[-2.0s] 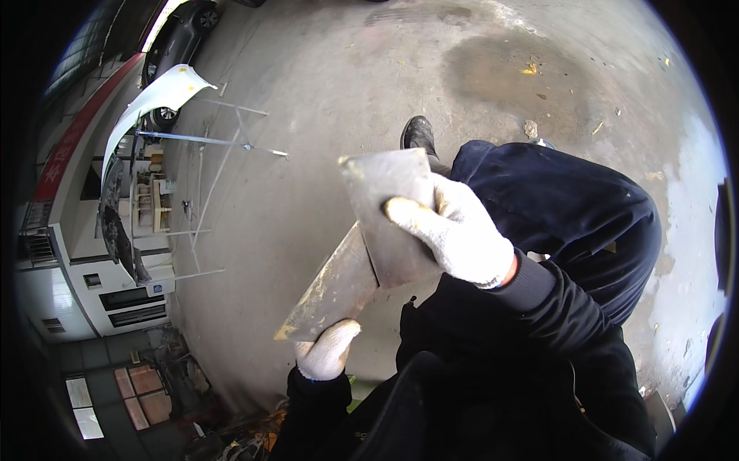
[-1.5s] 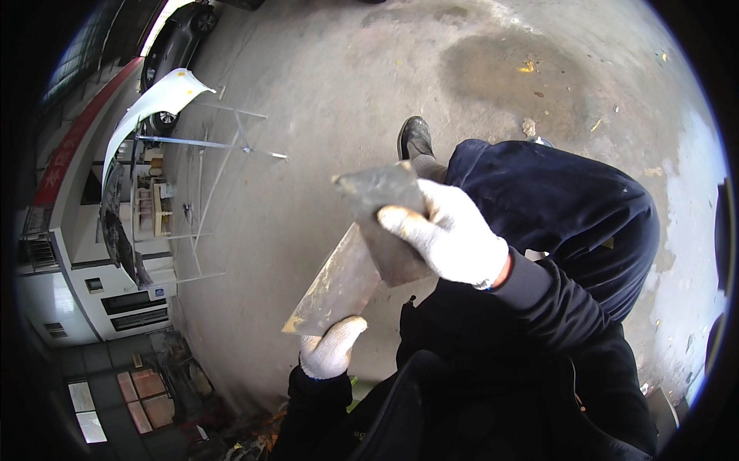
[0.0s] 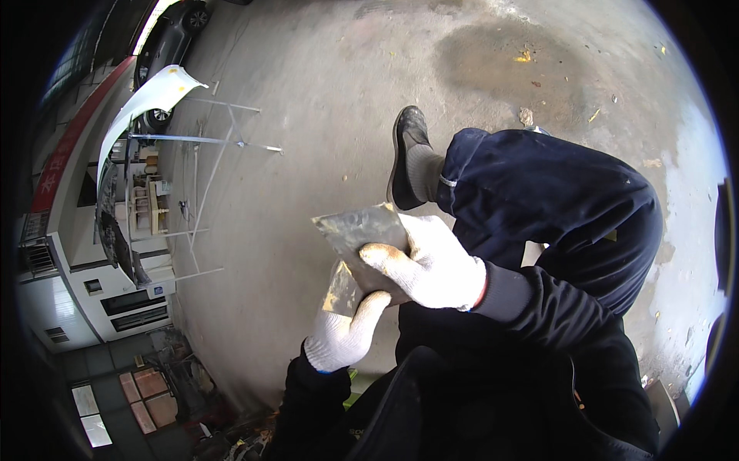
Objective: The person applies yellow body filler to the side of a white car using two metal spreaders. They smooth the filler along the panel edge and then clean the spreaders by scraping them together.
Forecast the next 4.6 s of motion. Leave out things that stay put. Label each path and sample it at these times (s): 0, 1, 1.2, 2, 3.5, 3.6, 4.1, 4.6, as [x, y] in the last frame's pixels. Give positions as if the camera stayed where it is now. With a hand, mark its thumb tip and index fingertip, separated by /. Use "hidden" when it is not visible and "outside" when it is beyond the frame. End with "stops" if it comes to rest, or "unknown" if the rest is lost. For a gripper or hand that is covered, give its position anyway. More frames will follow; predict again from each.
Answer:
gray metal spreader: [369, 248] [372, 239] [368, 247] [369, 246] [388, 226] [391, 220] [378, 234] [369, 252]
metal spreader smeared with yellow filler: [344, 290] [346, 279] [346, 284] [355, 279] [318, 243] [320, 244] [342, 259] [352, 279]
left hand: [378, 297]/[373, 258] [384, 286]/[383, 259] [383, 291]/[382, 269] [381, 291]/[375, 269] [310, 267]/[308, 232] [311, 264]/[307, 230] [370, 268]/[363, 245] [372, 281]/[367, 269]
right hand: [370, 255]/[358, 233] [377, 248]/[361, 230] [371, 264]/[361, 241] [371, 257]/[360, 242] [387, 202]/[375, 189] [387, 201]/[377, 187] [383, 233]/[373, 210] [375, 258]/[362, 232]

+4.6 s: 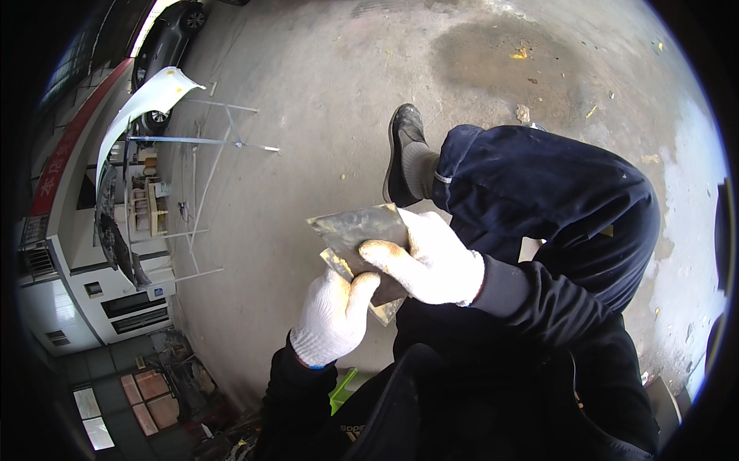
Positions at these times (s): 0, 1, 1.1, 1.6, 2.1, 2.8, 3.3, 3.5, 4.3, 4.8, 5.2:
gray metal spreader: [365, 248] [399, 193] [394, 199] [372, 232] [371, 220] [382, 242] [392, 211] [404, 182] [387, 210] [375, 232] [368, 247]
metal spreader smeared with yellow filler: [349, 275] [359, 256] [357, 257] [399, 309] [392, 308] [367, 287] [349, 271] [334, 226] [356, 249] [350, 262] [353, 278]
left hand: [369, 276]/[364, 266] [383, 254]/[360, 224] [383, 257]/[363, 227] [399, 282]/[399, 275] [394, 275]/[390, 273] [360, 260]/[351, 250] [334, 244]/[343, 207] [283, 278]/[318, 216] [383, 271]/[372, 240] [390, 272]/[378, 239] [391, 276]/[394, 252]
right hand: [371, 254]/[358, 228] [402, 182]/[394, 161] [397, 191]/[387, 169] [375, 246]/[364, 220] [378, 223]/[364, 200] [363, 227]/[360, 216] [386, 188]/[378, 181] [403, 157]/[394, 147] [391, 199]/[386, 173] [380, 236]/[373, 201] [373, 254]/[366, 220]

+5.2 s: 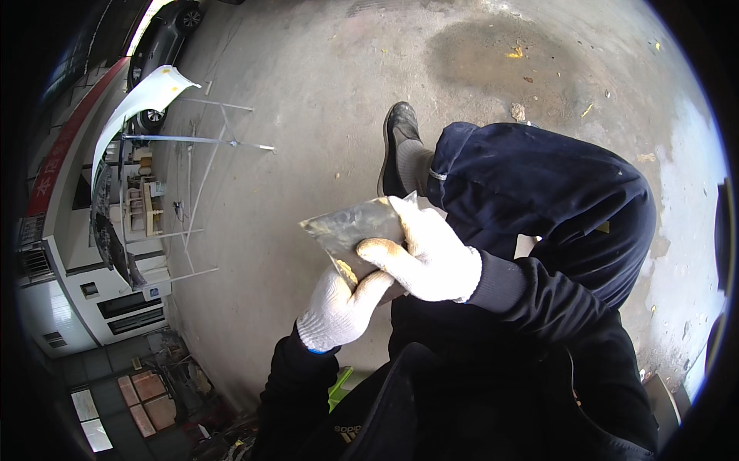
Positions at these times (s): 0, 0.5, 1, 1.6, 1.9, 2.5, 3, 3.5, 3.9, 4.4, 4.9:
gray metal spreader: [360, 244] [380, 195] [366, 223] [361, 245] [384, 195] [371, 215] [364, 211] [363, 216] [358, 244] [361, 227] [318, 251]
metal spreader smeared with yellow filler: [346, 277] [345, 248] [345, 263] [354, 279] [346, 245] [349, 264] [337, 253] [346, 267] [354, 270] [362, 274] [327, 222]
left hand: [384, 273]/[387, 250] [370, 261]/[380, 252] [378, 270]/[374, 243] [388, 277]/[395, 276] [363, 265]/[365, 233] [377, 267]/[370, 243] [358, 260]/[336, 225] [374, 267]/[365, 232] [391, 284]/[394, 283] [336, 280]/[344, 269] [323, 251]/[327, 239]
right hand: [366, 251]/[358, 218] [384, 181]/[377, 164] [371, 225]/[367, 200] [361, 251]/[358, 221] [383, 177]/[374, 168] [372, 207]/[363, 187] [370, 204]/[366, 185] [369, 213]/[363, 193] [363, 244]/[357, 222] [372, 227]/[361, 226] [334, 259]/[313, 238]

